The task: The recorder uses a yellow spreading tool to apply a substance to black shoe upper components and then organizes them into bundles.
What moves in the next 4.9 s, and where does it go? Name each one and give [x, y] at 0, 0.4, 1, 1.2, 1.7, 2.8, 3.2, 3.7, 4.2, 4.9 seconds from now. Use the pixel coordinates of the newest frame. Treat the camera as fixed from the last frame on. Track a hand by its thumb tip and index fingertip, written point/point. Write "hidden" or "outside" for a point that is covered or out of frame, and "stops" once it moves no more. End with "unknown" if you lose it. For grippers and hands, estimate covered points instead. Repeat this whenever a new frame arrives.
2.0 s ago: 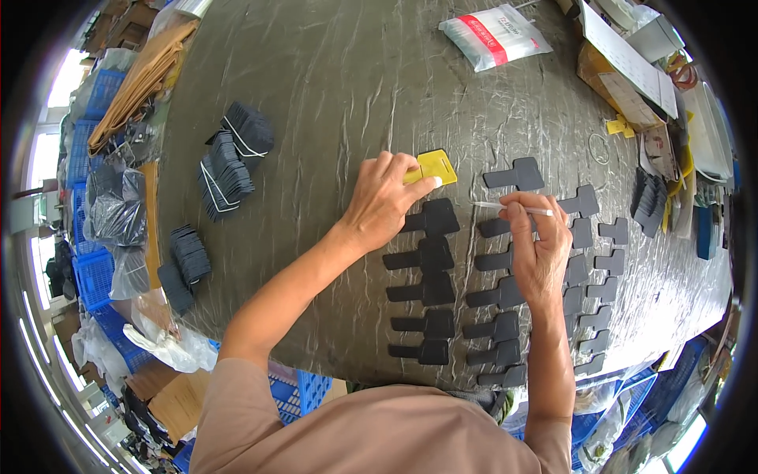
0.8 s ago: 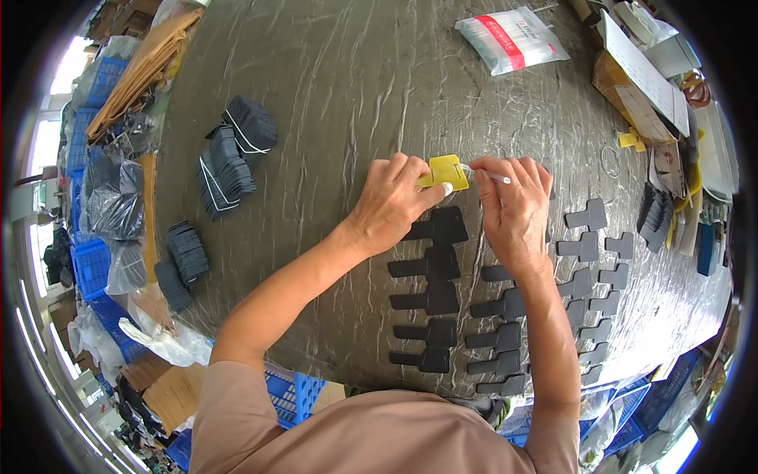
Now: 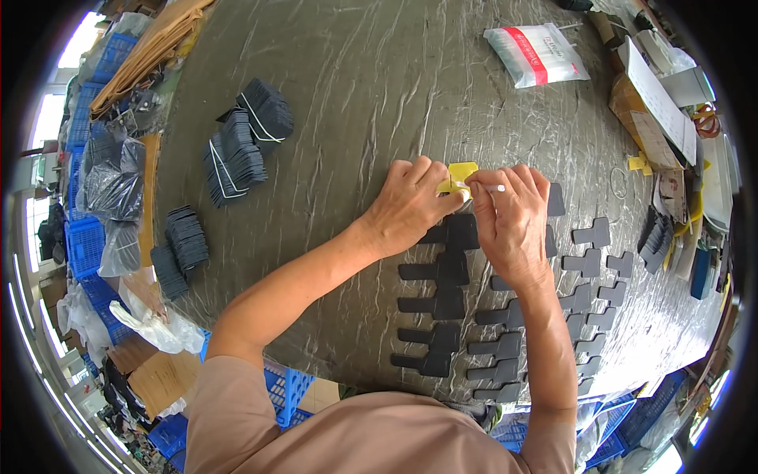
yellow paddle-shaped tool: [459, 178] [430, 167] [318, 195] [297, 192] [307, 213] stops
white marking pen: [486, 187] [545, 176] [324, 259] [319, 265] stops
stack of black shoe pieces: hidden hidden hidden hidden [577, 379] [579, 334] [585, 306] [607, 257] [555, 341] [551, 313]
fanned pile of black shoe pieces: hidden hidden hidden hidden [512, 394] [493, 386] [496, 372] [498, 353] [504, 345] [513, 320]
left hand: [437, 200]/[459, 198] [395, 191]/[425, 184] [304, 222]/[309, 205] [269, 227]/[282, 199] [509, 383]/[524, 382] [468, 386]/[490, 379] [468, 368]/[495, 357] [467, 349]/[499, 324] [469, 342]/[502, 321] [477, 310]/[524, 278]
right hand: [475, 186]/[477, 183] [538, 175]/[523, 162] [339, 305]/[333, 283] [465, 366]/[468, 363] [574, 382]/[582, 372] [574, 343]/[584, 335] [582, 318]/[591, 306] [601, 267]/[612, 254] [549, 352]/[553, 336] [548, 323]/[560, 304]

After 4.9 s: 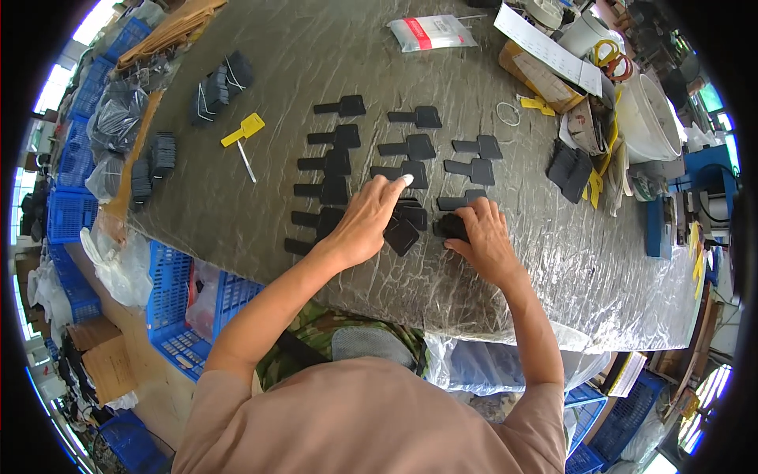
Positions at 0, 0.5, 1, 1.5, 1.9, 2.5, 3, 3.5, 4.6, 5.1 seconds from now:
stack of black shoe pieces: [450, 226] [452, 205] [459, 161] [490, 164] [343, 184] [327, 165] [331, 144] [338, 124] [365, 197] [550, 206]
fanned pile of black shoe pieces: [405, 225] [410, 176] [420, 129] [405, 157] [338, 261] [347, 235] [342, 235] [353, 197] hidden hidden
left hand: [371, 217]/[405, 175] [377, 179]/[405, 138] [387, 134]/[416, 95] [373, 163]/[405, 124] [306, 264]/[337, 225] [322, 233]/[347, 196] [321, 235]/[347, 199] [326, 202]/[346, 169] [346, 173]/[356, 151] [543, 169]/[556, 168]
right hand: [450, 241]/[456, 214] [452, 217]/[461, 192] [457, 176]/[465, 151] [473, 171]/[490, 159] [342, 196]/[342, 172] [333, 178]/[333, 152] [338, 160]/[339, 139] [343, 142]/[344, 119] [364, 220]/[377, 173] [549, 220]/[566, 201]

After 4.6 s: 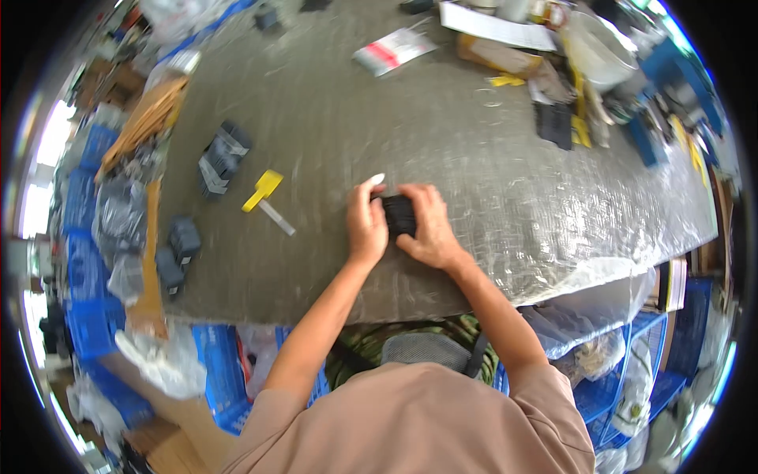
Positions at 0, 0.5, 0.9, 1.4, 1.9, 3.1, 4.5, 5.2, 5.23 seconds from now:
stack of black shoe pieces: [398, 214] [550, 162] [547, 147] [526, 187] [509, 191] [511, 180] [514, 193] [534, 183] [527, 188]
left hand: [373, 199]/[375, 177] [532, 133]/[542, 127] [536, 114]/[539, 106] [520, 156]/[531, 155] [498, 167]/[505, 148] [487, 249]/[503, 229] [503, 178]/[511, 150] [507, 152]/[516, 127] [499, 158]/[505, 132]
right hand: [404, 235]/[402, 189] [555, 174]/[562, 151] [553, 168]/[571, 133] [519, 213]/[552, 169] [507, 220]/[527, 156] [512, 220]/[529, 153] [518, 221]/[525, 159] [557, 215]/[522, 153] [554, 220]/[514, 159]

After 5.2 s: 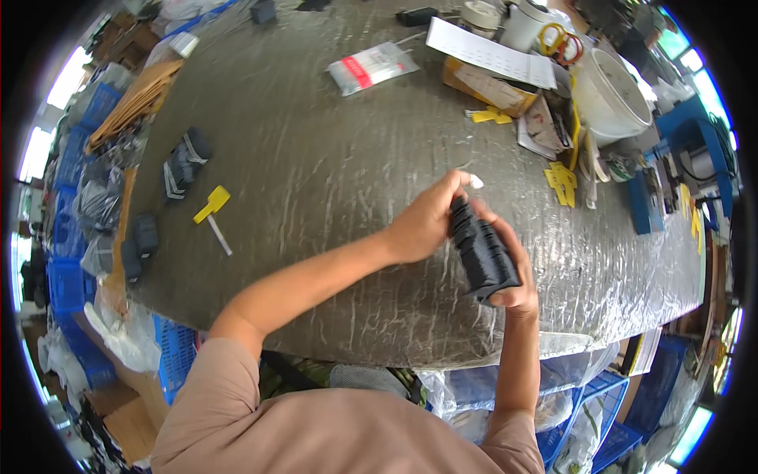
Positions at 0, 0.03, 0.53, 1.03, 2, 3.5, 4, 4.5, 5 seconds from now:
stack of black shoe pieces: [482, 251] [471, 255] [344, 322] [275, 366] [258, 294] [130, 240] stops
bundle of black shoe pieces: [180, 173] [180, 173] [180, 173] [180, 173] [180, 173] [243, 210] [346, 285] [359, 325] [356, 324]
white rubber band: hidden hidden [258, 313] [243, 318] [216, 329] [103, 254] hidden hidden hidden
white rubber band: hidden hidden [166, 188] [166, 188] hidden [225, 212] [343, 274] [351, 329] [352, 326]
left hand: [460, 209]/[477, 181] [447, 215]/[462, 187] [257, 286]/[264, 295] [252, 289]/[252, 264] [249, 355]/[220, 331] [210, 243]/[187, 217] [313, 275]/[304, 254] [315, 321]/[322, 306] [330, 338]/[332, 345]
right hand: [493, 299]/[480, 211] [487, 304]/[468, 218] [368, 359]/[344, 278] [300, 405]/[252, 324] [268, 328]/[261, 256] [219, 208]/[235, 192] [359, 275]/[340, 237] [359, 321]/[350, 273] [378, 312]/[353, 294]

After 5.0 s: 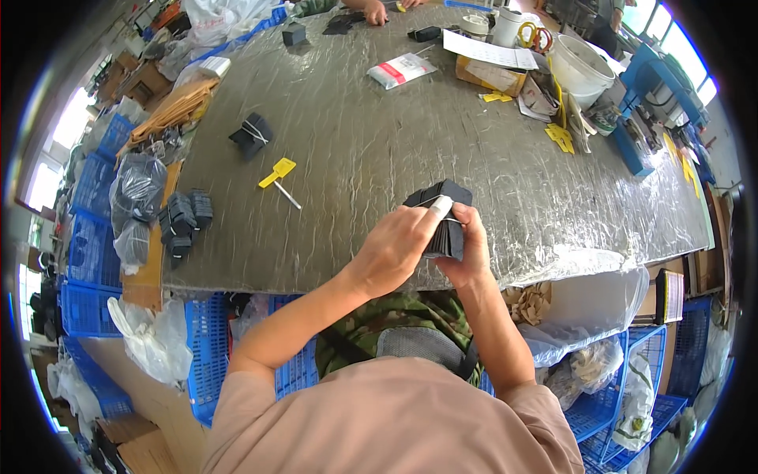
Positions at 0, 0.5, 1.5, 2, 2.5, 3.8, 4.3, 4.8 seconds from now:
bundle of black shoe pieces: [441, 219] [437, 237] [477, 205] [515, 220] [492, 209] [433, 183] [431, 180] [394, 156]
white rubber band: [441, 213] [434, 243] [474, 239] [483, 101] [491, 113] stops
left hand: [423, 230]/[441, 199] [405, 270]/[422, 222] [454, 261]/[469, 222] [480, 110]/[488, 101] [446, 178]/[451, 151] [419, 180]/[415, 152] [414, 176]/[415, 146] [379, 152]/[378, 122]
right hand: [458, 204]/[432, 202] [446, 222]/[431, 216] [506, 207]/[486, 181] [541, 222]/[519, 200] [510, 206]/[495, 186] [465, 242]/[469, 232] [438, 212]/[462, 171] [388, 195]/[409, 139]

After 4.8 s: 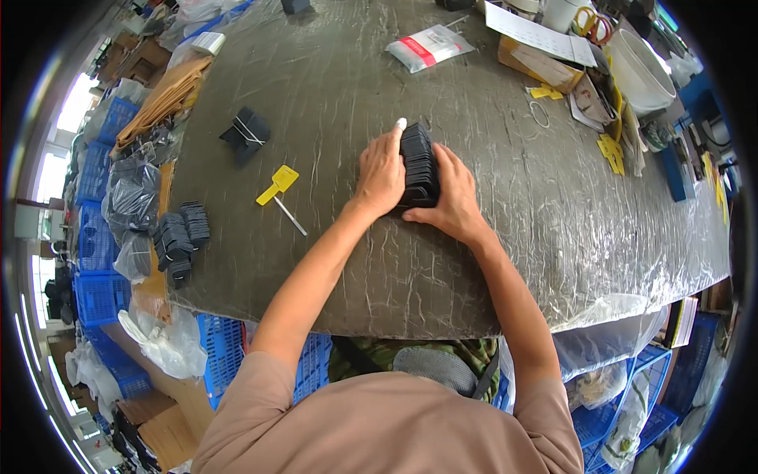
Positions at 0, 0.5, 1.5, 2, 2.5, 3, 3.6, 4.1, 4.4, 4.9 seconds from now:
small stack of black shoe pieces: hidden [415, 200] [495, 248] [534, 251] [535, 229] [522, 186] [535, 179] [527, 166] [527, 154] [530, 150]
black paddle-shaped shoe piece: hidden hidden [518, 281] [540, 297] stops
left hand: [399, 158]/[398, 119] [388, 219]/[390, 177] [494, 266]/[500, 236] [520, 264]/[535, 227] [517, 236]/[534, 200] [510, 190]/[519, 163] [520, 185]/[527, 158] [515, 182]/[525, 146] [522, 164]/[531, 126] [512, 154]/[534, 124]
right hand: [408, 213]/[437, 145] [422, 216]/[435, 186] [531, 279]/[534, 269] [565, 288]/[574, 275] [553, 271]/[555, 263] [549, 236]/[554, 223] [554, 213]/[556, 198] [533, 193]/[543, 180] [538, 181]/[544, 179] [546, 184]/[547, 177]

